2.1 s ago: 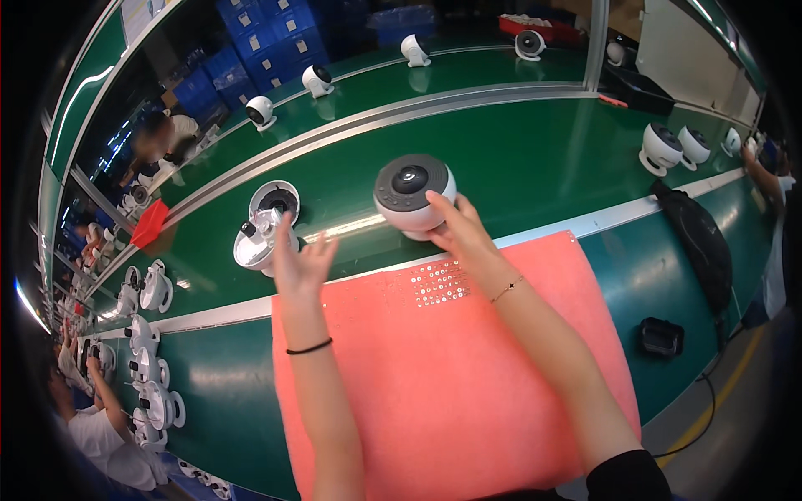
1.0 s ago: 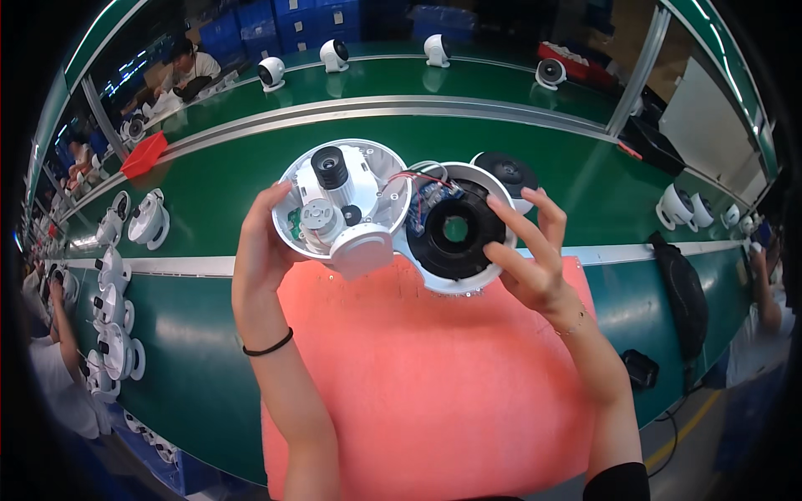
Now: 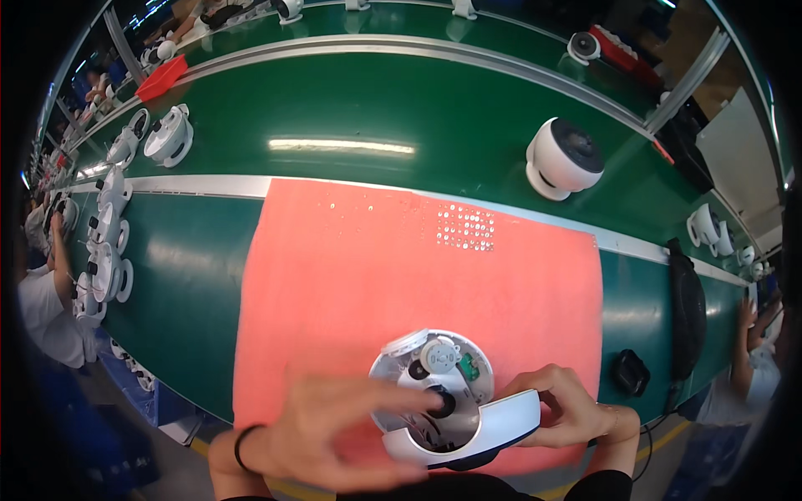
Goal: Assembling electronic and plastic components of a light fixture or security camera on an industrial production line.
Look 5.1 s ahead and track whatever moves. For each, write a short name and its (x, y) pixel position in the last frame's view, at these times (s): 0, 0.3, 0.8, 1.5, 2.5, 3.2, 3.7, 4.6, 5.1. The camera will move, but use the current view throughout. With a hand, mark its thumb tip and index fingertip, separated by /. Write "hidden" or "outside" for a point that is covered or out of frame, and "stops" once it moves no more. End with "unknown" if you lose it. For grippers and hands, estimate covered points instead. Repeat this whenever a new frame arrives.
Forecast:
white spherical projector with black face: (439, 398) (434, 406) (437, 413) (436, 381) (379, 400) (361, 404) (357, 405) (361, 415) (342, 351)
left hand: (428, 441)/(434, 395) (426, 489)/(426, 448) (428, 484)/(429, 445) (362, 353)/(374, 318) (345, 439)/(300, 424) (322, 433)/(286, 416) (321, 435)/(283, 419) (326, 444)/(328, 397) (324, 420)/(296, 282)
right hand: (510, 440)/(501, 400) (502, 466)/(498, 419) (490, 485)/(490, 419) (490, 350)/(461, 326) (415, 407)/(408, 358) (384, 400)/(378, 352) (374, 454)/(343, 428) (387, 438)/(376, 352) (336, 407)/(369, 286)

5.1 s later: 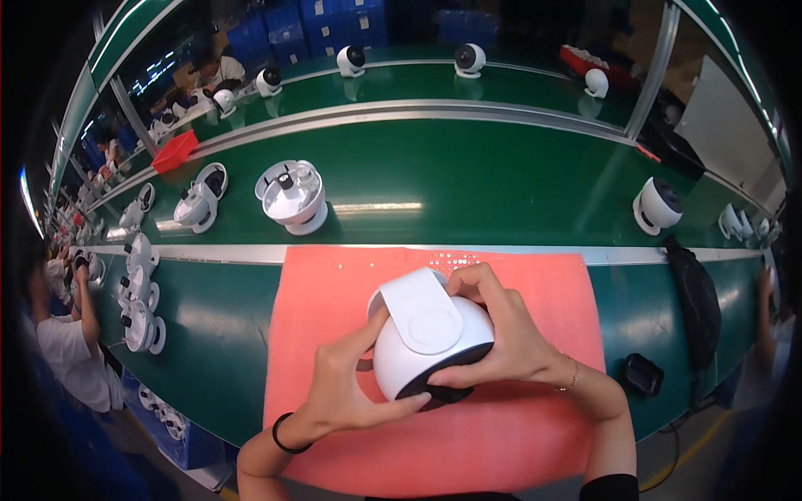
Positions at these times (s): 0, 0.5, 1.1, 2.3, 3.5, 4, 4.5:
white spherical projector with black face: (431, 338) (376, 188) (469, 186) stops
white spherical projector with black face: (293, 197) (293, 197) (319, 194) (328, 262) (356, 344) (351, 340) (303, 334)
left hand: (421, 395)/(393, 295) (297, 194)/(348, 155) (316, 202)/(324, 201) (288, 208)/(307, 199) (311, 463)/(311, 420) (311, 452)/(310, 418) (250, 434)/(257, 372)
right hand: (433, 378)/(450, 283) (376, 261)/(436, 151) (483, 181)/(491, 195) (473, 314)/(450, 317) (373, 475)/(352, 427) (369, 466)/(361, 417) (310, 430)/(331, 381)

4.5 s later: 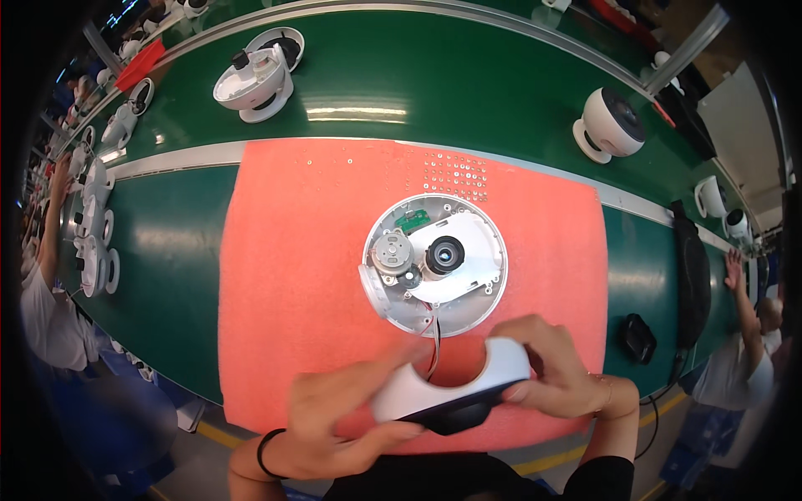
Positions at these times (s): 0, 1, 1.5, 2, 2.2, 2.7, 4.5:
white spherical projector with black face: (436, 269) (386, 275) (324, 376) (310, 374) (306, 380) (274, 373) (222, 355)
left hand: (421, 430)/(394, 337) (348, 374)/(306, 284) (306, 328)/(359, 276) (298, 444)/(299, 417) (304, 447)/(311, 410) (275, 429)/(249, 377) (250, 377)/(223, 351)
right hand: (504, 398)/(486, 327) (495, 424)/(477, 369) (482, 449)/(437, 441) (428, 452)/(388, 403) (379, 451)/(352, 376) (344, 426)/(334, 350) (269, 373)/(271, 308)

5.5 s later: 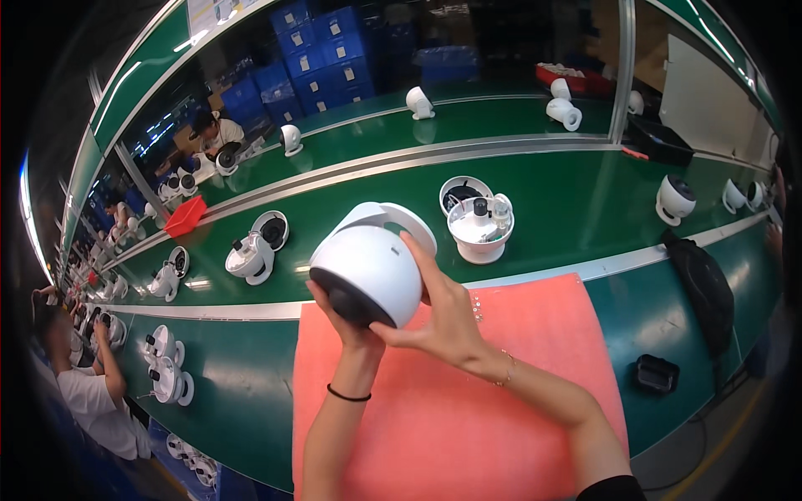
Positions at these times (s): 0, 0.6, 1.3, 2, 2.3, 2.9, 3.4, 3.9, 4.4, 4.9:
white spherical projector with black face: (370, 269) (360, 244) (346, 255) stops
white spherical projector with black face: (479, 223) (478, 220) (426, 333) (407, 385) (386, 387) (371, 467) (347, 469) (332, 469) (292, 463) (278, 461)
left hand: (306, 279)/(343, 248) (342, 237)/(357, 247) (335, 354)/(390, 364) (306, 425)/(355, 428) (375, 405)/(378, 368) (325, 461)/(332, 420) (323, 500)/(306, 464) (308, 491)/(291, 463) (286, 487)/(271, 461) (271, 485)/(256, 462)
right hand: (379, 331)/(407, 238) (485, 232)/(488, 236) (476, 303)/(455, 310) (354, 483)/(321, 459) (445, 476)/(399, 437) (424, 483)/(426, 459) (378, 493)/(395, 473) (367, 472)/(407, 462) (292, 498)/(282, 468) outside/(240, 472)

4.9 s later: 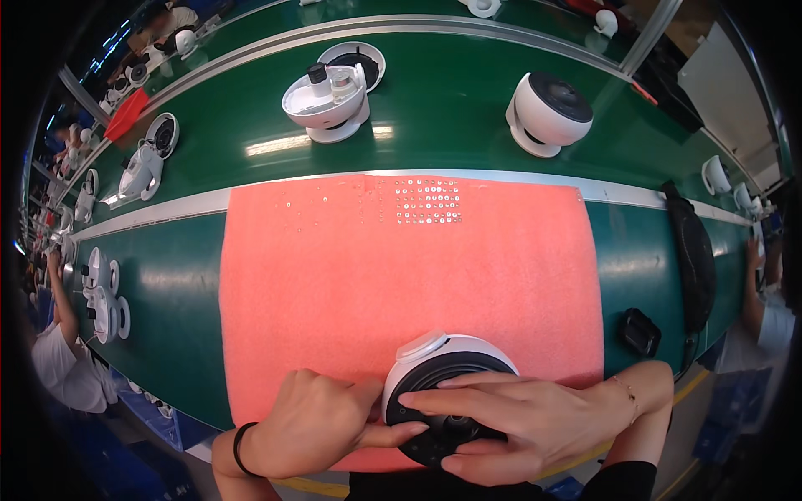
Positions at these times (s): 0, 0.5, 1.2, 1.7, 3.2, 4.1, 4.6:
white spherical projector with black face: (449, 400) (433, 399) (329, 273) (206, 134) stops
white spherical projector with black face: (327, 99) (327, 99) (327, 99) (327, 99) (265, 181) (176, 405) (165, 403)
left hand: (410, 433)/(365, 409) (405, 423)/(397, 391) (301, 332)/(296, 218) (140, 162)/(192, 108) (189, 176)/(246, 162) (217, 396)/(226, 382) (181, 454)/(192, 410)
right hand: (455, 461)/(428, 445) (453, 409)/(450, 334) (328, 333)/(365, 179) (205, 208)/(246, 82) (447, 195)/(423, 159) (243, 466)/(217, 410) (192, 446)/(189, 397)

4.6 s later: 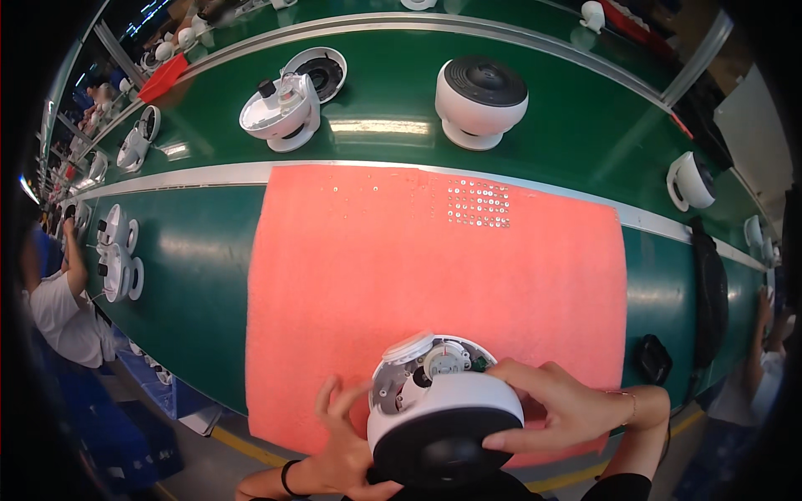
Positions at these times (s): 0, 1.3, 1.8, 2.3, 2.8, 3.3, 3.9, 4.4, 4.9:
white spherical projector with black face: (441, 413) (323, 401) (280, 389) (225, 339) (139, 262) (117, 268) (137, 183) (147, 154) (189, 117)
left hand: (408, 481)/(396, 419) (316, 435)/(283, 404) (294, 426)/(269, 395) (264, 406)/(259, 299) (192, 335)/(173, 217) (193, 318)/(149, 224) (135, 225)/(173, 147) (147, 160)/(182, 114) (153, 125)/(200, 121)
right hand: (487, 451)/(471, 393) (393, 394)/(428, 372) (318, 464)/(300, 434) (290, 405)/(302, 293) (213, 351)/(211, 195) (187, 339)/(148, 213) (161, 222)/(178, 134) (151, 220)/(144, 115) (198, 105)/(236, 96)

